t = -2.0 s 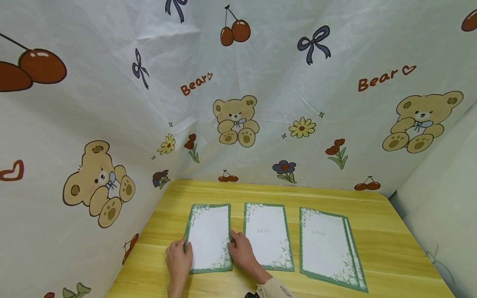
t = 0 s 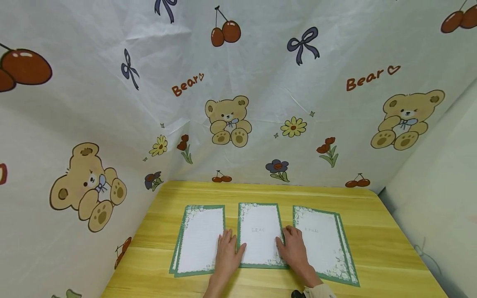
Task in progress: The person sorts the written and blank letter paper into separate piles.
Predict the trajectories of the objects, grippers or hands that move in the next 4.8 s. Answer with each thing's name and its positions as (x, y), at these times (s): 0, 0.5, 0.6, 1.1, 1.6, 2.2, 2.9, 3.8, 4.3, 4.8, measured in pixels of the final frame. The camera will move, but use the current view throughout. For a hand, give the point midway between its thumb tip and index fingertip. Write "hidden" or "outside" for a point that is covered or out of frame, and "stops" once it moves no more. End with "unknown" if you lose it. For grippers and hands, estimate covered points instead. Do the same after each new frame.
green-bordered written letter paper: (262, 234) (262, 234) (262, 234) (261, 234) (261, 230) (276, 230) (311, 236) (318, 242) stops
left hand: (243, 242) (245, 242) (245, 242) (245, 240) (244, 236) (260, 237) (292, 243) (303, 250) stops
right hand: (284, 235) (283, 235) (283, 235) (283, 233) (284, 229) (304, 230) (343, 238) (352, 245) (350, 248) (350, 248)

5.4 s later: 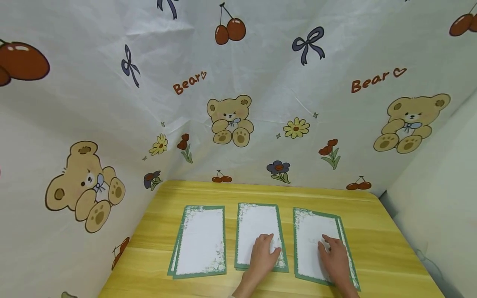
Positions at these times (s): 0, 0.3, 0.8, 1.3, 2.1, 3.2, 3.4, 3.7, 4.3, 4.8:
green-bordered blank letter paper: (259, 233) (259, 233) (259, 233) (259, 233) (258, 233) (231, 229) (213, 232) (202, 235) (199, 240) (199, 241)
left hand: (279, 243) (252, 236) (244, 242) (245, 243) (245, 238) (210, 238) (191, 242) (181, 244) (179, 250) (176, 251)
right hand: (326, 241) (303, 238) (286, 241) (283, 242) (284, 240) (258, 234) (239, 235) (228, 237) (224, 241) (223, 246)

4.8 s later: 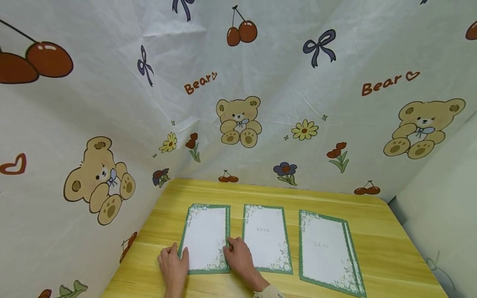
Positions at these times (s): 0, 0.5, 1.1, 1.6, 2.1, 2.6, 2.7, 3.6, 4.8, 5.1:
green-bordered written letter paper: (267, 238) (267, 238) (267, 238) (267, 238) (267, 238) (267, 238) (267, 238) (265, 237) (279, 232) (296, 235)
left hand: (182, 248) (185, 245) (235, 235) (244, 243) (247, 246) (251, 246) (251, 246) (250, 244) (259, 238) (276, 242)
right hand: (228, 245) (235, 243) (278, 232) (287, 238) (286, 241) (286, 240) (287, 240) (287, 240) (306, 234) (324, 238)

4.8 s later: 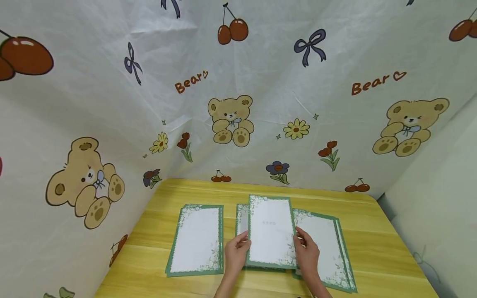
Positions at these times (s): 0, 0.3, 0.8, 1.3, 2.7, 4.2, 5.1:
green-bordered written letter paper: (271, 231) (288, 234) (317, 243) (320, 246) stops
green-bordered blank letter paper: (241, 222) (241, 222) (241, 222) (241, 222) (241, 222) (256, 233) (249, 224)
left hand: (252, 238) (269, 241) (300, 253) (305, 260) (247, 243) (243, 240) (232, 234)
right hand: (298, 233) (316, 236) (348, 245) (352, 251) (291, 243) (285, 242) (280, 234)

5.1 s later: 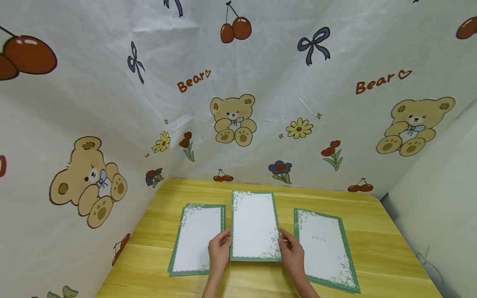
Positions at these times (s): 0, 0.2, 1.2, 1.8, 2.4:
green-bordered blank letter paper: (255, 226) (251, 225) (201, 235) stops
left hand: (234, 234) (229, 234) (176, 245) (174, 251) (180, 251)
right hand: (283, 234) (278, 233) (225, 240) stops

